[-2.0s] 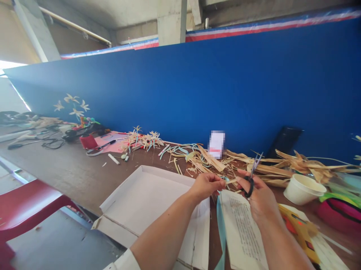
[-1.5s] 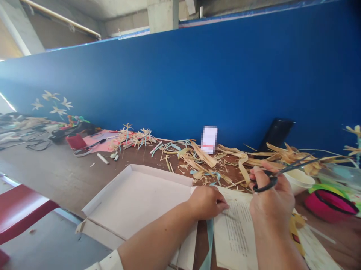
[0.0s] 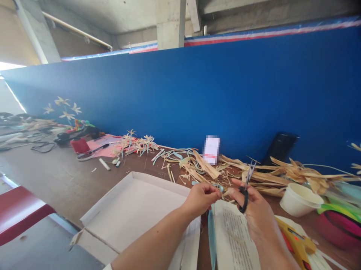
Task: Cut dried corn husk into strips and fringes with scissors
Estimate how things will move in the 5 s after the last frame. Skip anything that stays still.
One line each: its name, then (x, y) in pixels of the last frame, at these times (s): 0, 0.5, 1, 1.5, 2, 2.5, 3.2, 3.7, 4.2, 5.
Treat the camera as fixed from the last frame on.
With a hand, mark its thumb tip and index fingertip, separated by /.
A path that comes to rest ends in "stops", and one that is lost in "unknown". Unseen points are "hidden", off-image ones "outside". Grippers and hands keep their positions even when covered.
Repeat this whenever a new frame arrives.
black-handled scissors: (246, 188) (245, 189) (247, 188) (292, 197) (294, 198) (291, 197) (291, 196) (287, 194) (248, 188) (246, 187)
narrow corn husk strip: (225, 194) (224, 193) (224, 192) (238, 224) (236, 217) (236, 217) (236, 217) (235, 202) (230, 187) (227, 189)
left hand: (221, 192)/(220, 196) (225, 194)/(222, 198) (221, 193)/(220, 196) (234, 219)/(235, 218) (222, 199)/(225, 199) (200, 182)/(203, 183) (231, 213)/(226, 215) (231, 205)/(230, 207) (232, 190)/(228, 192) (228, 188)/(225, 190)
right hand: (230, 188)/(233, 179) (229, 187)/(231, 179) (233, 187)/(237, 179) (267, 185)/(276, 181) (271, 187)/(278, 182) (267, 185)/(277, 181) (268, 185)/(273, 181) (262, 184)/(268, 179) (231, 189)/(236, 177) (229, 188)/(235, 176)

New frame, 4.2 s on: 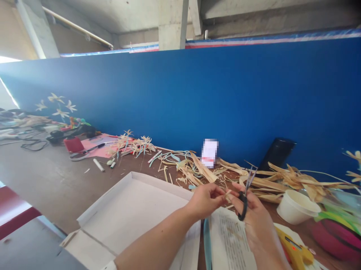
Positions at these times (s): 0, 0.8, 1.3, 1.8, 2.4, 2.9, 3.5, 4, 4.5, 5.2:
black-handled scissors: (245, 195) (244, 194) (240, 194) (220, 204) (216, 201) (216, 201) (216, 201) (216, 201) (216, 201) (222, 199)
narrow corn husk strip: (228, 194) (225, 196) (220, 192) (206, 178) (201, 173) (201, 173) (202, 175) (202, 175) (202, 175) (204, 179)
left hand: (229, 196)/(225, 197) (226, 194)/(222, 196) (222, 186)/(217, 189) (209, 176)/(207, 178) stops
right hand: (229, 195)/(234, 183) (227, 194)/(233, 182) (224, 192)/(228, 183) (213, 199)/(210, 195) (209, 203)/(206, 198) (209, 203)/(205, 199) (208, 203)/(205, 199) (209, 203)/(204, 201) (208, 203)/(204, 201) (212, 198)/(210, 194)

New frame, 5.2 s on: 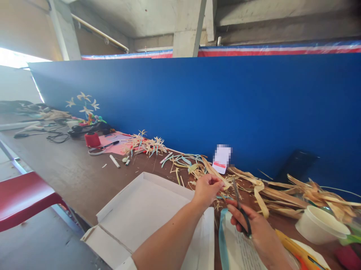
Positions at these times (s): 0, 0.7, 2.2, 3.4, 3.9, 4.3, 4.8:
black-handled scissors: (239, 208) (237, 209) (236, 209) (236, 209) (236, 209) (236, 209) (292, 212)
narrow corn husk strip: (225, 185) (227, 187) (230, 191) (229, 192) (229, 191) (229, 192) (240, 222)
left hand: (223, 182)/(222, 182) (226, 183)/(223, 182) (230, 193)/(227, 194) (232, 193)/(226, 194) (231, 193)/(226, 193) (231, 193)/(226, 194) (236, 215)/(237, 217)
right hand: (230, 205)/(225, 201) (228, 205)/(222, 201) (227, 206)/(228, 218) (227, 208)/(225, 216) (228, 208)/(231, 225) (227, 207)/(231, 222) (277, 199)/(274, 198)

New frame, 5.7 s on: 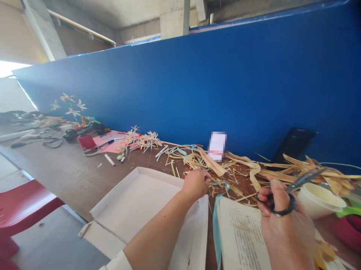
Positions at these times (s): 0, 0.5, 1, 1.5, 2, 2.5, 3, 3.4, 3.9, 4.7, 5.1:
black-handled scissors: (288, 191) (287, 191) (288, 191) (283, 190) (282, 189) (278, 188) (274, 187) (273, 188) (268, 186) (250, 188) (251, 187)
wide corn husk piece: hidden hidden hidden hidden hidden hidden hidden (202, 181) (204, 179) (231, 181) (232, 180)
left hand: (207, 179)/(211, 179) (211, 182)/(211, 183) (211, 184)/(210, 183) (213, 190)/(214, 190) (212, 192)/(209, 191) (214, 186)/(214, 183) (196, 172)/(198, 175) (205, 182)/(205, 179) (202, 178)/(203, 179) (231, 182)/(226, 178) (234, 185)/(229, 185)
right hand: (273, 182)/(269, 176) (272, 181)/(268, 176) (272, 181)/(267, 177) (267, 180)/(265, 175) (266, 181)/(264, 177) (261, 180)/(260, 176) (257, 181)/(258, 177) (256, 180)/(256, 179) (250, 181)/(251, 176) (232, 187)/(236, 177) (233, 186)/(239, 176)

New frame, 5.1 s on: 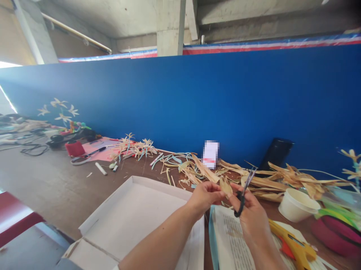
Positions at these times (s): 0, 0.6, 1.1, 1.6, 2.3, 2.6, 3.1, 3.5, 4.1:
black-handled scissors: (243, 194) (244, 195) (243, 195) (238, 196) (236, 198) (241, 195) (244, 195) (234, 197) (221, 201)
wide corn husk piece: (226, 187) (227, 188) (227, 188) (224, 189) (225, 191) (220, 187) (223, 188) (218, 182) (210, 175)
left hand: (228, 192)/(223, 192) (226, 193)/(223, 191) (214, 191)/(216, 192) (218, 181)/(217, 185) (225, 196)/(223, 191) (221, 188)/(216, 186) (224, 192)/(220, 190) (221, 187)/(217, 187) (212, 176)/(208, 179)
right hand: (227, 194)/(231, 184) (230, 192)/(233, 184) (229, 192)/(233, 184) (226, 194)/(230, 185) (231, 198)/(227, 192) (229, 194)/(228, 187) (230, 194)/(231, 183) unknown

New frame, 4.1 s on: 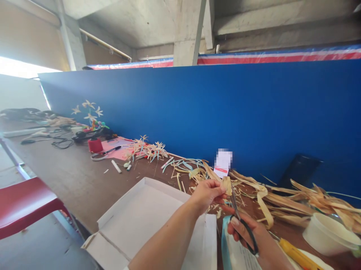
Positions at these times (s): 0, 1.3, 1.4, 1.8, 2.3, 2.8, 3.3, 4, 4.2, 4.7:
left hand: (229, 188)/(223, 190) (230, 189)/(225, 191) (231, 190)/(225, 191) (232, 190)/(226, 191) (233, 190)/(227, 190) (232, 190)/(227, 190) (233, 190)/(228, 190) (232, 192)/(226, 194) stops

